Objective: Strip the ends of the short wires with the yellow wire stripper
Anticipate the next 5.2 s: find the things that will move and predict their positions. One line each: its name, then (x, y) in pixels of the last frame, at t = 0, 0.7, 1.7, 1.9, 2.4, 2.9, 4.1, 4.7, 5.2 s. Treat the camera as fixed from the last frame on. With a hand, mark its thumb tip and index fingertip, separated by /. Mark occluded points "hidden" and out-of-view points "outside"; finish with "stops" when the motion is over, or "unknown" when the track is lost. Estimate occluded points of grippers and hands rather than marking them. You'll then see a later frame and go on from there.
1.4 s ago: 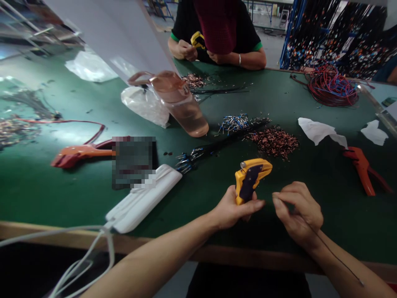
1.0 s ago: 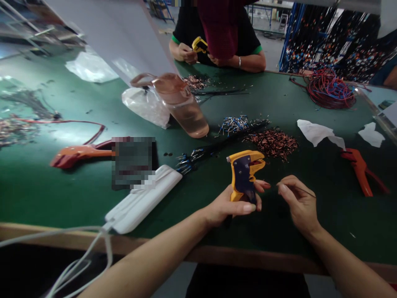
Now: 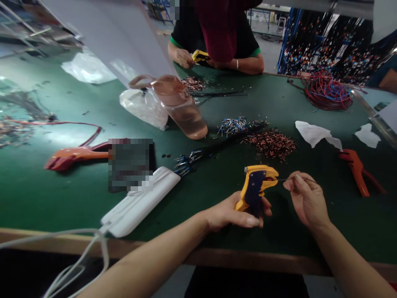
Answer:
yellow and navy wire stripper: (254, 189) (253, 190) (242, 178) (242, 178) (253, 185) (251, 186) (253, 192) (252, 195) (242, 184)
short black wire with metal tip: (312, 180) (309, 183) (312, 193) (317, 199) (313, 224) (314, 235) (307, 186) stops
left hand: (255, 227)/(268, 208) (263, 222)/(258, 218) (252, 206)/(260, 183) (253, 205)/(260, 184) (262, 220)/(268, 195) (264, 216)/(263, 204) (253, 234)/(269, 212) (262, 233)/(263, 223) (256, 218)/(259, 206)
right hand: (294, 176)/(292, 180) (285, 179)/(284, 183) (280, 184)/(279, 190) (281, 185)/(280, 190) (276, 195)/(273, 202) (272, 199)/(270, 206) (283, 182)/(281, 188) (281, 184)/(280, 192) (284, 180)/(282, 190)

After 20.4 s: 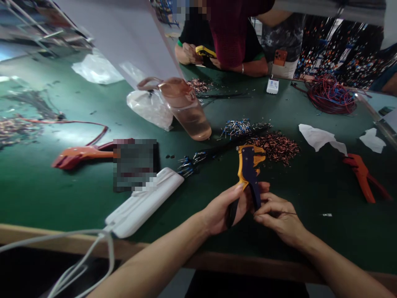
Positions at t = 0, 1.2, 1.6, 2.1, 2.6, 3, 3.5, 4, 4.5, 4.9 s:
yellow and navy wire stripper: (249, 172) (261, 194) (260, 195) (251, 183) (251, 179) (256, 185) (257, 187) (253, 185) (261, 194) (261, 195)
short black wire with metal tip: (291, 214) (322, 193) (319, 193) (323, 196) (312, 203) (325, 214) (321, 227) (328, 202) (320, 190) (317, 189)
left hand: (241, 184)/(261, 177) (262, 236)/(270, 210) (270, 232)/(267, 216) (261, 219)/(267, 202) (258, 215)/(267, 186) (264, 223)/(270, 196) (268, 221)/(268, 201) (260, 226)/(267, 202) (261, 240)/(273, 211) (265, 238)/(272, 214)
right hand: (252, 217)/(252, 222) (292, 183)/(292, 189) (290, 184)/(290, 191) (290, 181)/(291, 192) (275, 191)/(274, 194) (283, 193)/(281, 198) (278, 199)/(272, 205) (293, 191)/(289, 200) (293, 183)/(290, 191) (287, 184)/(287, 194)

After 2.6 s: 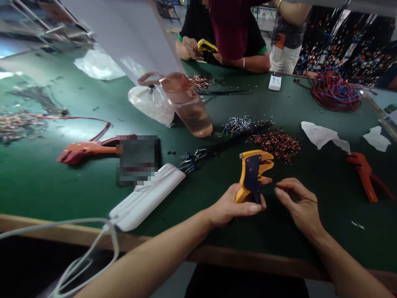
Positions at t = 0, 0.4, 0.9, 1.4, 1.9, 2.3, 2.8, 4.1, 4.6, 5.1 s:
yellow and navy wire stripper: (252, 176) (257, 182) (258, 184) (254, 182) (262, 191) (262, 192) (257, 188) (255, 185) (247, 175) (257, 183)
short black wire with metal tip: (314, 201) (327, 212) (323, 225) (330, 200) (322, 188) (319, 187) (320, 190) (319, 218) (318, 201) (315, 187)
left hand: (259, 212)/(268, 183) (265, 219)/(271, 193) (269, 218)/(269, 198) (260, 222)/(268, 199) (262, 236)/(274, 208) (265, 234)/(273, 211) (268, 221)/(265, 211) (275, 216)/(262, 210) (260, 204)/(265, 188) (261, 223)/(271, 201)
right hand: (277, 188)/(276, 191) (285, 190)/(282, 195) (279, 196)/(273, 202) (294, 188)/(290, 197) (294, 181)/(291, 189) (289, 181)/(288, 192) (289, 181)/(289, 193) (279, 194)/(274, 201) (282, 190)/(280, 194) (292, 179)/(290, 183)

